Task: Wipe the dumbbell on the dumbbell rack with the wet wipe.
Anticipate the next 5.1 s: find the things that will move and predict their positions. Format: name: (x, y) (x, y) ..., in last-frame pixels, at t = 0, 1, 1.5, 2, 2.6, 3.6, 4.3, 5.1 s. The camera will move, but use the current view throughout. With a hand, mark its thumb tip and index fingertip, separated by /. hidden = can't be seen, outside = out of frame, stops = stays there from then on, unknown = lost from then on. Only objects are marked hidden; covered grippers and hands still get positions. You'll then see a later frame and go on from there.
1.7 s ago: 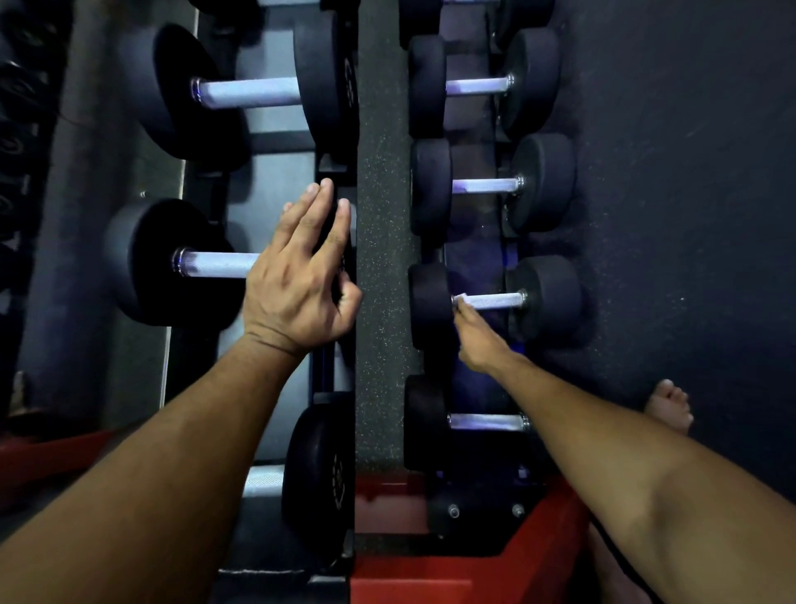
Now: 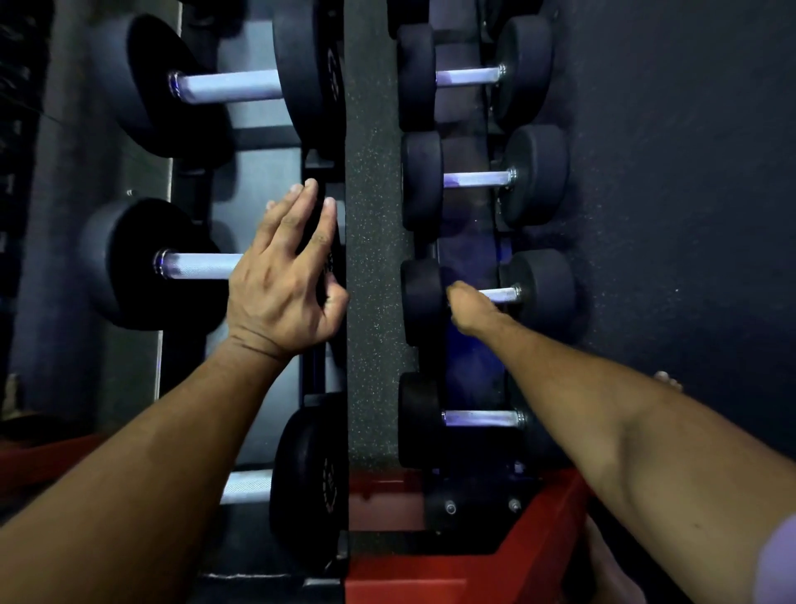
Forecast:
white wet wipe: hidden (467, 306) (479, 306) (493, 305) (469, 333) (486, 308) (477, 303) (460, 318)

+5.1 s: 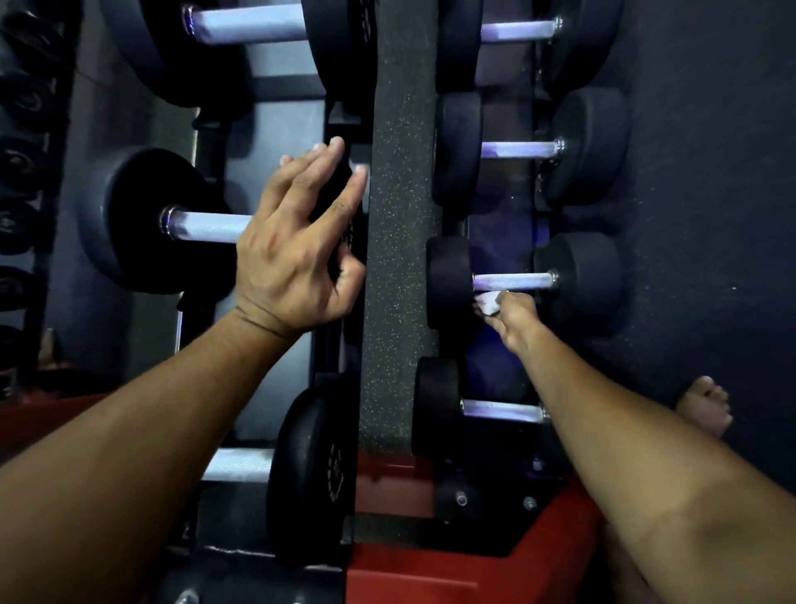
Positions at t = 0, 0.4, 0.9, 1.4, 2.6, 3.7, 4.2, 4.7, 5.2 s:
white wet wipe: (488, 303) (541, 378) (638, 481) (542, 435) (484, 407) (518, 403) (522, 408) (527, 414) (497, 410)
left hand: (337, 244)/(350, 167) (335, 250)/(347, 173) (399, 462)/(349, 365) (367, 451)/(361, 393) (366, 453)/(364, 416) stops
right hand: (495, 308)/(482, 296) (557, 387)/(532, 377) (651, 485)/(632, 474) (544, 443)/(530, 437) (505, 444)/(494, 408) (511, 449)/(518, 407) (470, 447)/(473, 410) (491, 472)/(527, 417) (483, 480)/(501, 416)

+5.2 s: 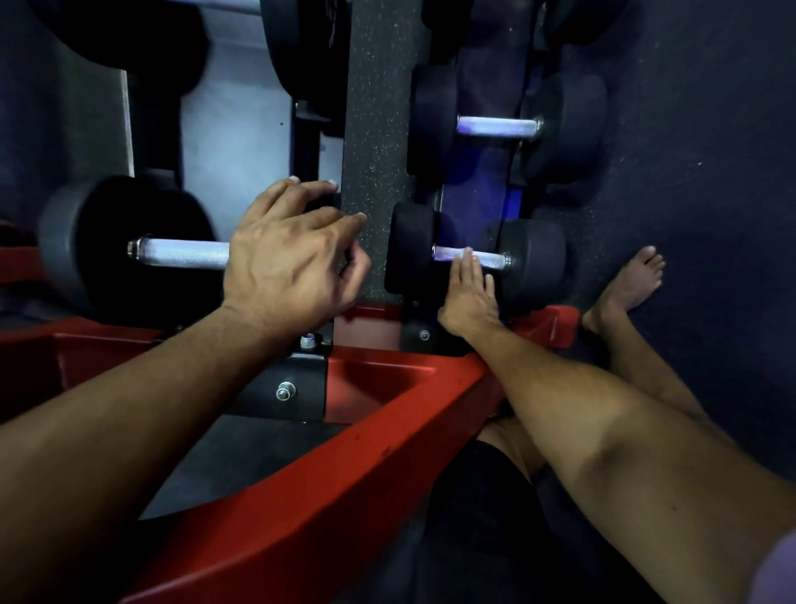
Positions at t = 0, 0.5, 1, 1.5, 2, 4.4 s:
white wet wipe: (466, 252) (441, 249) hidden hidden hidden (450, 265)
right hand: (446, 310)/(469, 257) (425, 303)/(447, 250) (465, 261)/(481, 241) (434, 252)/(442, 248) (454, 263)/(455, 249) (440, 269)/(444, 258)

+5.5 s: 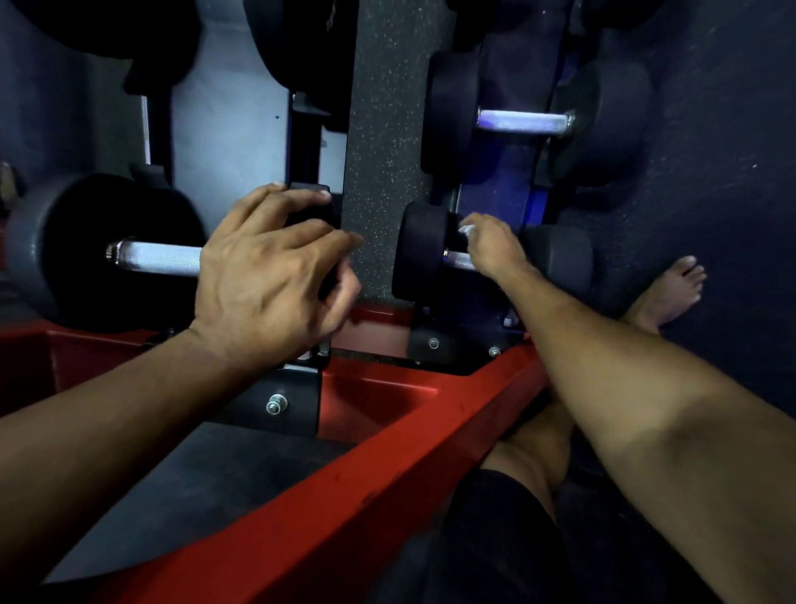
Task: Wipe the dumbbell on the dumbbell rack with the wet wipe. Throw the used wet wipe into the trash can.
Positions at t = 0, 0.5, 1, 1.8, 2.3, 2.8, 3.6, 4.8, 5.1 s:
white wet wipe: (466, 230) (497, 242) (564, 267) hidden hidden hidden hidden hidden hidden
left hand: (345, 245)/(349, 232) (345, 247)/(347, 235) (360, 246)/(349, 209) outside/(754, 594) outside unknown
right hand: (472, 236)/(465, 231) (485, 255)/(489, 261) (557, 277)/(545, 272) unknown

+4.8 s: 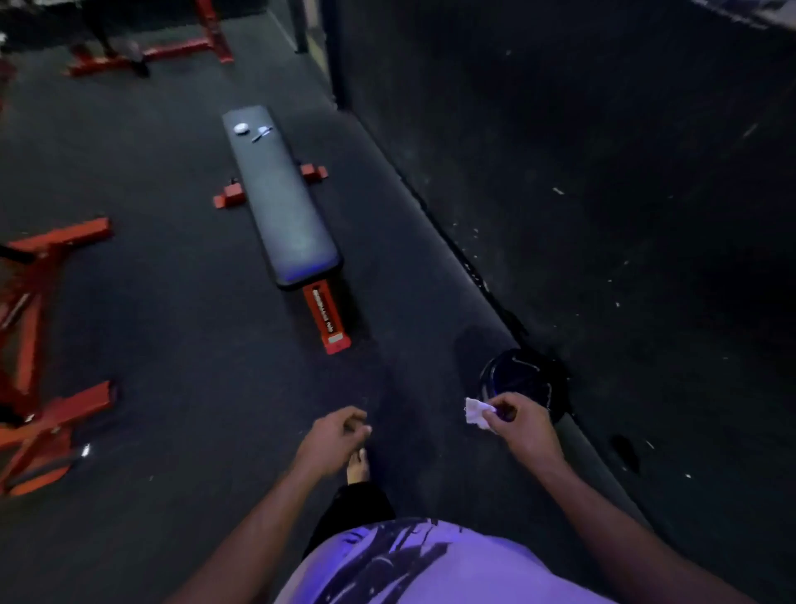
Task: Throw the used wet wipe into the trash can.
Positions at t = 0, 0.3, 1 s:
white wet wipe: (479, 412) (495, 357) (579, 337)
left hand: (367, 435)/(366, 425) (381, 351)/(382, 346) (508, 287)/(509, 286)
right hand: (487, 418)/(487, 418) (504, 363)/(504, 363) (581, 343)/(583, 342)

